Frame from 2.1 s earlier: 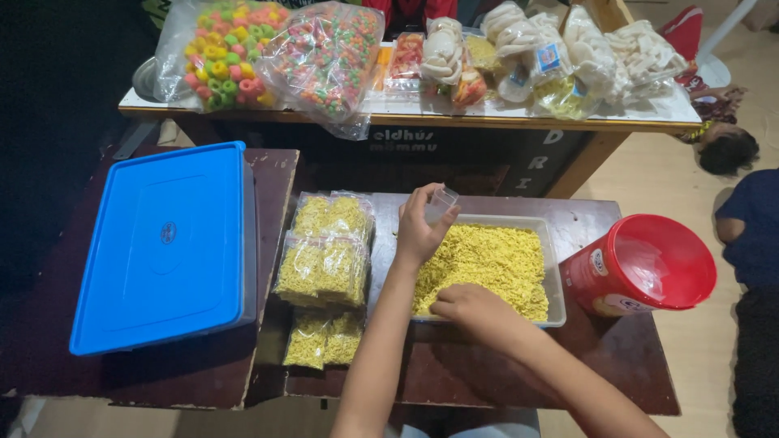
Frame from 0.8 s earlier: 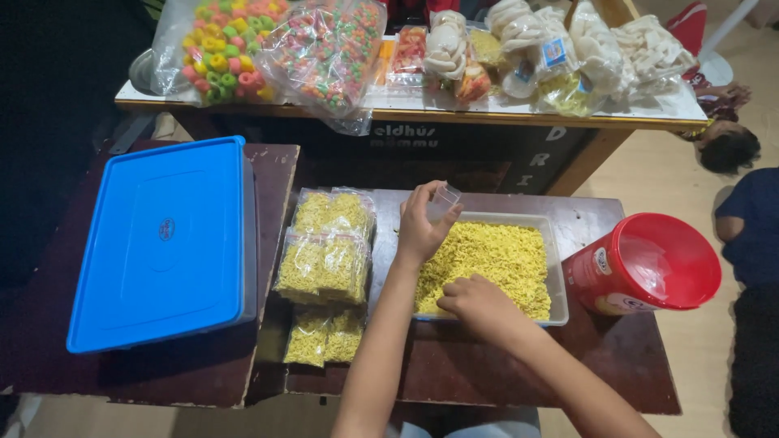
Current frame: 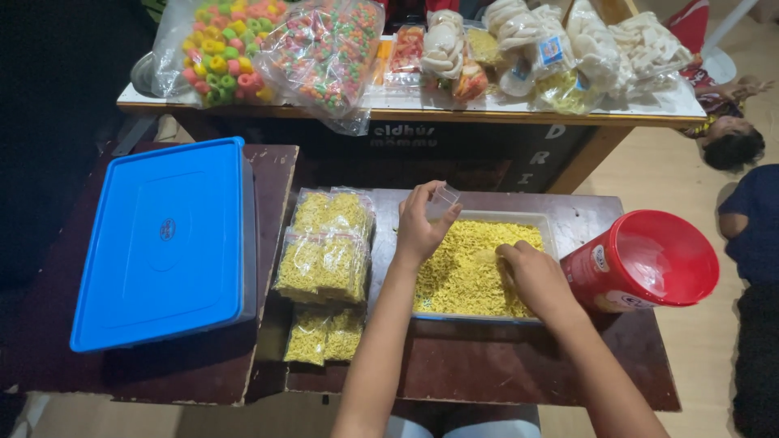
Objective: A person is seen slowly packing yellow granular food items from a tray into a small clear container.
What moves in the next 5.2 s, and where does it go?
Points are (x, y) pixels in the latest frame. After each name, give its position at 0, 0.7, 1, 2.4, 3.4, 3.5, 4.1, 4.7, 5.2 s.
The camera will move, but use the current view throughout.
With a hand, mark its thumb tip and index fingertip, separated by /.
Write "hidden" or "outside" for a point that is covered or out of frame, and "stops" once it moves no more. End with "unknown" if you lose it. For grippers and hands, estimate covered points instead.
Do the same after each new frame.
small clear plastic bag: (442, 202) (457, 223) (460, 223) (460, 222) (449, 208) (449, 209) (456, 217) (469, 233) (480, 241)
clear plastic scoop: (488, 258) (523, 258) (502, 256) (480, 282) (517, 265) (527, 271) (495, 271) (529, 261) (503, 239)
left hand: (462, 208)/(446, 187) (481, 235)/(466, 203) (482, 235)/(470, 203) (482, 233)/(472, 201) (470, 216)/(452, 191) (470, 216)/(452, 191) (475, 227)/(460, 197) (486, 246)/(481, 212) (495, 256)/(489, 220)
right hand: (508, 269)/(500, 259) (540, 269)/(536, 256) (516, 259)/(510, 256) (498, 289)/(491, 280) (535, 271)/(533, 267) (547, 277)/(547, 273) (506, 276)/(505, 275) (544, 252)/(539, 251) (513, 236)/(512, 235)

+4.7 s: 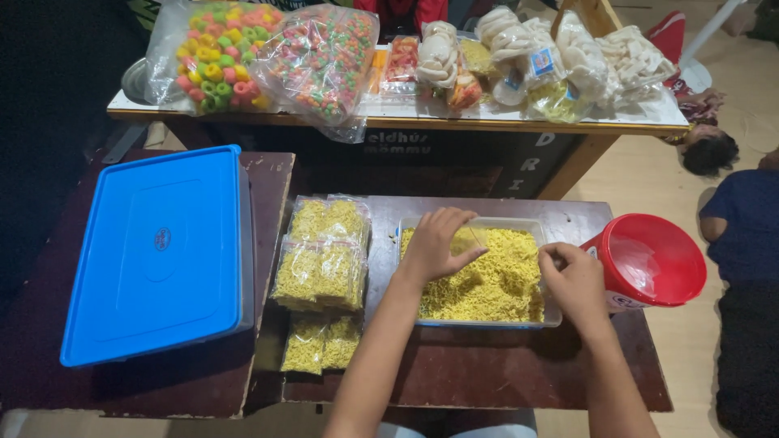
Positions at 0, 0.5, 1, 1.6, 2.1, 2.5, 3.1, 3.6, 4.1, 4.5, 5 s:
small clear plastic bag: (467, 238) (478, 246) (472, 240) (420, 224) (433, 231) (437, 241) (439, 252) (449, 259) (447, 263) (454, 270) (459, 274)
clear plastic scoop: (526, 265) (500, 243) (512, 242) (499, 259) (510, 249) (501, 252) (497, 254) (492, 260) (496, 262) (500, 263) (492, 268)
left hand: (485, 251)/(479, 217) (494, 261)/(486, 225) (489, 251)/(483, 222) (398, 195)/(428, 189) (437, 218)/(442, 211) (450, 255)/(432, 218) (452, 253)/(452, 233) (464, 265)/(458, 237) (473, 278)/(455, 245) (484, 300)/(465, 260) (483, 301)/(471, 259)
right hand: (541, 256)/(536, 255) (511, 240)/(509, 239) (534, 240)/(532, 237) (513, 266)/(503, 260) (527, 253)/(518, 245) (519, 261)/(507, 249) (517, 261)/(503, 252) (512, 263)/(500, 262) (514, 262)/(502, 261) (521, 260)/(508, 261) (507, 262)/(500, 262)

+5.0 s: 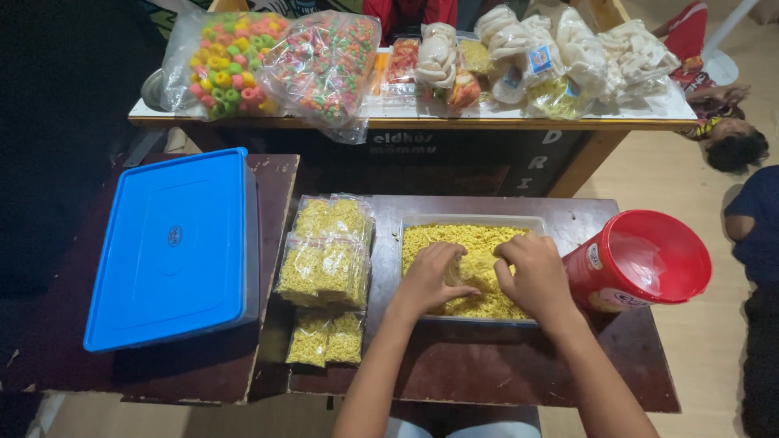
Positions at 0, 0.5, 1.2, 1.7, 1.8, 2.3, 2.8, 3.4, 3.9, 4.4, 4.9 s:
small clear plastic bag: (455, 270) (456, 270) (462, 284) (461, 280) (461, 277) (463, 294) (468, 294) (440, 260) (444, 267) (448, 270) (448, 275)
clear plastic scoop: (483, 264) (482, 263) (510, 257) (510, 257) (510, 257) (510, 257) (510, 257) (499, 259) (500, 258) (526, 271) (503, 266)
left hand: (479, 297)/(467, 256) (479, 290)/(453, 263) (462, 308)/(456, 263) (461, 305)/(450, 245) (460, 300)/(451, 243) (460, 308)/(471, 265) (462, 303)/(470, 275) (443, 273)/(442, 250) (470, 286)/(437, 255) (470, 285)/(449, 256) (472, 286)/(452, 261)
right hand: (503, 258)/(496, 259) (507, 269)/(499, 252) (474, 287)/(477, 266) (466, 301)/(475, 261) (465, 302)/(474, 265) (485, 285)/(478, 268) (490, 285)/(482, 272) (522, 267)/(515, 258) (518, 265)/(514, 258) (548, 278)/(548, 271) (524, 269)/(523, 265)

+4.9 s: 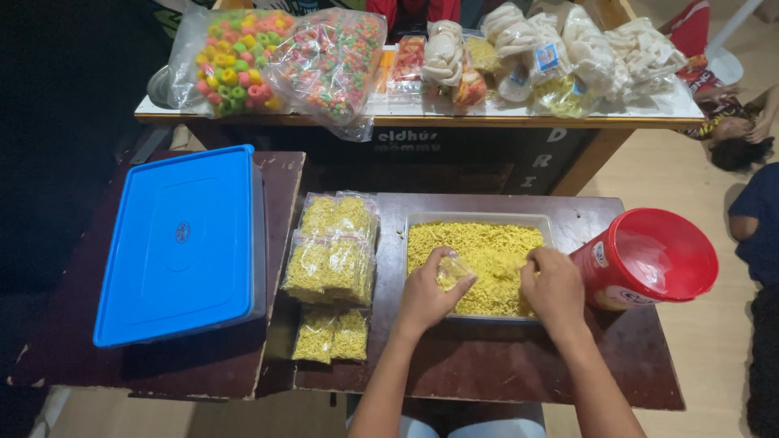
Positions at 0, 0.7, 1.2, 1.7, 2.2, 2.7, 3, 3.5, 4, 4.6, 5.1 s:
clear plastic scoop: (509, 264) (504, 255) (494, 260) (492, 258) (499, 257) (483, 262) (501, 254) stops
left hand: (478, 283)/(458, 259) (470, 274)/(447, 254) (474, 277)/(453, 253) (470, 274)/(451, 247) (477, 282)/(458, 249) (479, 284)/(458, 246) (468, 278)/(451, 246) (471, 279)/(448, 250) (467, 282)/(452, 252) (466, 278)/(455, 247) (463, 276)/(450, 245)
right hand: (530, 267)/(528, 263) (529, 258)/(523, 253) (521, 263)/(508, 256) (520, 264)/(506, 255) (528, 251)/(512, 251) (507, 256)/(494, 250) (520, 268)/(514, 251) (453, 306)/(454, 267) (467, 288)/(471, 264) (463, 282)/(467, 277) (472, 281)/(476, 276)

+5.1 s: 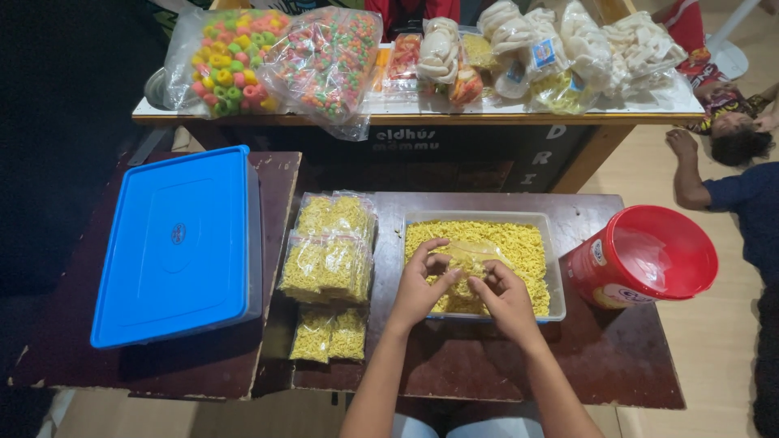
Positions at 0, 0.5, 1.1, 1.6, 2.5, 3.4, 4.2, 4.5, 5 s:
small clear plastic bag: (465, 274) (464, 272) (457, 277) (340, 335) stops
small clear plastic bag: hidden hidden hidden hidden hidden hidden (651, 253) (672, 250) (677, 222)
left hand: (461, 275)/(447, 244) (456, 271)/(437, 238) (470, 335)/(465, 324) (485, 380)/(484, 363) (483, 336)/(480, 321) (462, 212)/(450, 213) stops
right hand: (470, 280)/(474, 275) (472, 279)/(479, 272) (462, 297)/(471, 289) (347, 336)/(356, 315) (330, 372)/(326, 327) (635, 269)/(649, 264) (652, 242)/(641, 244) (676, 236)/(667, 244) (707, 204)/(692, 209)

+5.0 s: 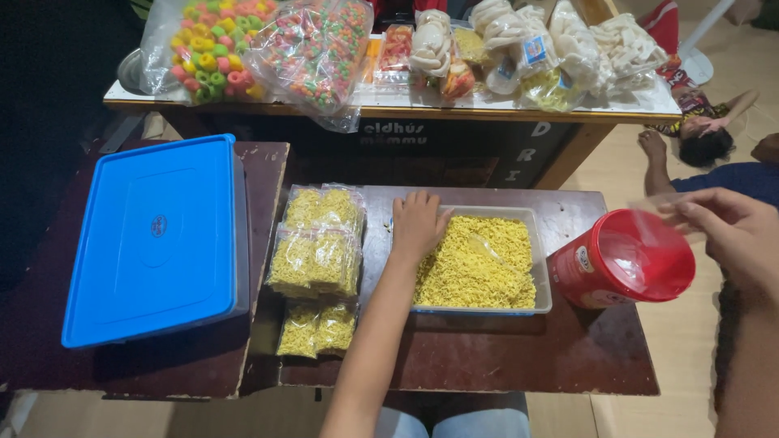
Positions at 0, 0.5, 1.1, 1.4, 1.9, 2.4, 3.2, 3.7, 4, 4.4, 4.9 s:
small clear plastic bag: (656, 219) (483, 223) (478, 235) (481, 237) (484, 231) (479, 233) (454, 216) (477, 239) (466, 233) (423, 240) (433, 249)
left hand: (453, 208)/(438, 208) (491, 267)/(482, 191) (499, 265)/(494, 209) (501, 265)/(496, 207) (490, 254)/(485, 203) (489, 251)/(487, 202) (467, 226)/(461, 190) (489, 255)/(489, 221) (477, 239)/(478, 208) (437, 238)/(424, 218) (447, 253)/(433, 230)
right hand: (684, 201)/(670, 206) (504, 216)/(504, 211) (481, 219)/(479, 216) (485, 216)/(481, 212) (501, 220)/(506, 198) (478, 243)/(473, 243) (488, 234)/(488, 222) (480, 250)/(474, 234) (494, 242)/(494, 225) (480, 251)/(486, 249) (496, 245)/(488, 240)

